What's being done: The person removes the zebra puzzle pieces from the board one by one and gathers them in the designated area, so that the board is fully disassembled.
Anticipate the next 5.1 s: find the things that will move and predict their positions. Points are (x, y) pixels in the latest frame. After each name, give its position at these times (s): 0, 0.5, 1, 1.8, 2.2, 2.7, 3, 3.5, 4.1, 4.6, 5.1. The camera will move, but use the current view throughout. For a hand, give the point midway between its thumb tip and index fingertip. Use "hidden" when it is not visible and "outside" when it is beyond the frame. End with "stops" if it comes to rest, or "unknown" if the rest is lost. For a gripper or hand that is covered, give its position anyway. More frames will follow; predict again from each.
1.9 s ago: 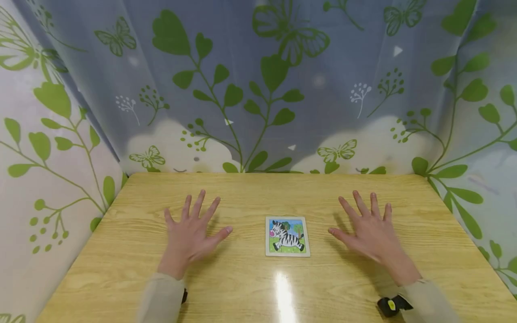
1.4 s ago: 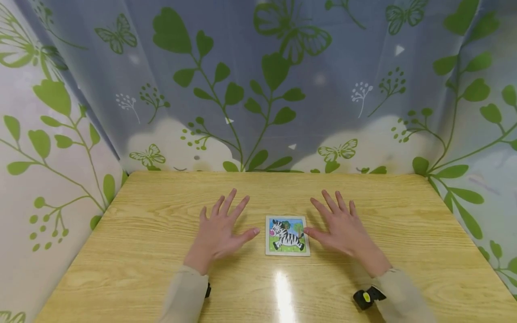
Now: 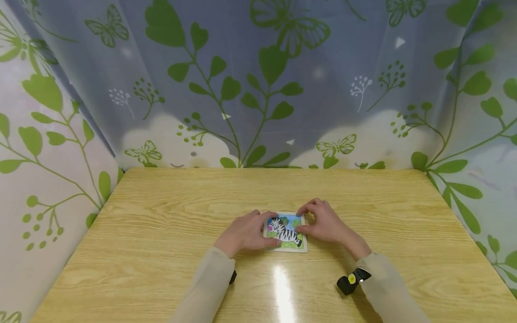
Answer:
blue sky and green tree puzzle piece: (296, 221) (296, 221) (298, 221) (297, 221) (299, 218) (317, 212) (326, 209) (333, 207) stops
right hand: (295, 220) (294, 219) (294, 218) (294, 217) (299, 214) (316, 208) (325, 206) (332, 203) (332, 203) (315, 215) (300, 227)

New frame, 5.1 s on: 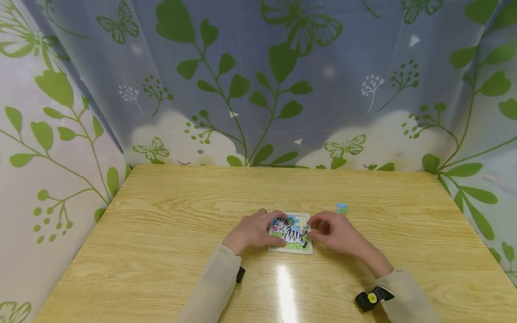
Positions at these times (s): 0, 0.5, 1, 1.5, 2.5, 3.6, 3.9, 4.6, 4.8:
zebra rump and tail puzzle piece: (302, 233) (302, 233) (302, 233) (302, 233) (302, 232) (349, 215) (357, 212) stops
right hand: (306, 227) (303, 231) (303, 230) (303, 229) (304, 225) (350, 209) (358, 205) stops

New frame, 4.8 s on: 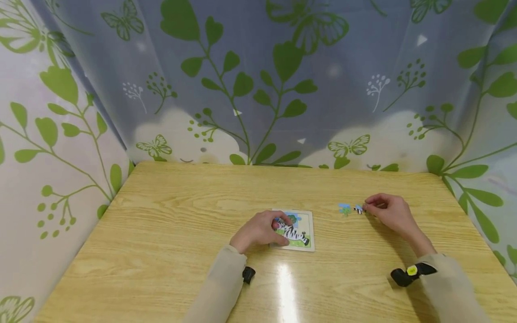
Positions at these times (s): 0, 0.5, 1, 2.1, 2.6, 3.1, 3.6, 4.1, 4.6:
zebra hind leg and grass puzzle piece: (305, 240) (305, 240) (305, 240) (305, 240) (304, 239) (306, 238) (321, 229) (346, 225) (370, 217)
right hand: (359, 202) (343, 210) (318, 225) (303, 235) (304, 235) (307, 231) (320, 222) (344, 217) (368, 211)

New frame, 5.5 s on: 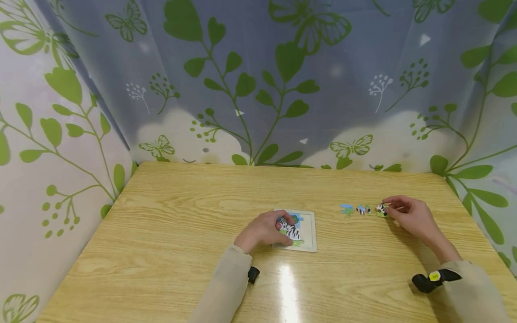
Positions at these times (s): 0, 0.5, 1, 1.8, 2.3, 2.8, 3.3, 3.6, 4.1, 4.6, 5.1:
zebra ear, tree and sky puzzle piece: (296, 219) (296, 219) (296, 219) (296, 219) (296, 219) (294, 218) (294, 218) (294, 218) (297, 218) (318, 219) (341, 223)
left hand: (291, 231) (291, 231) (289, 224) (285, 219) (286, 218) (287, 219) (287, 219) (287, 219) (287, 220) (287, 220) (288, 230)
right hand: (378, 203) (378, 202) (356, 204) (309, 214) (303, 218) (301, 217) (302, 217) (301, 216) (304, 215) (324, 218) (345, 221)

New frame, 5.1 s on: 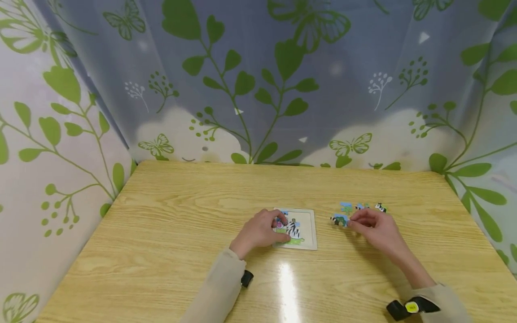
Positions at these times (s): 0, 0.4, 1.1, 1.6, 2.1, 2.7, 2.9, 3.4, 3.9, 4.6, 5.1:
zebra ear, tree and sky puzzle piece: (340, 221) (347, 224) (349, 224) hidden hidden (350, 225) stops
right hand: (344, 219) (351, 222) (354, 220) (334, 215) (308, 218) (297, 223) stops

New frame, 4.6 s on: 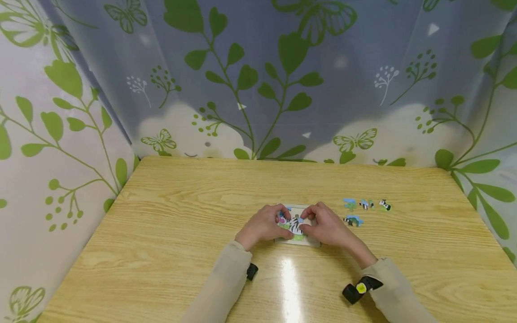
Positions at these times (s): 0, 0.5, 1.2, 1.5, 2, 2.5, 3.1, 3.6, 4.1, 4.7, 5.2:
striped zebra body puzzle piece: (296, 224) (296, 224) (296, 224) (296, 224) (296, 224) (296, 223) (314, 217) (353, 219) (371, 222) (370, 222) hidden
right hand: (299, 220) (299, 220) (300, 220) (299, 220) (299, 220) (299, 219) (316, 213) (352, 213) (369, 216) (369, 216) (337, 217)

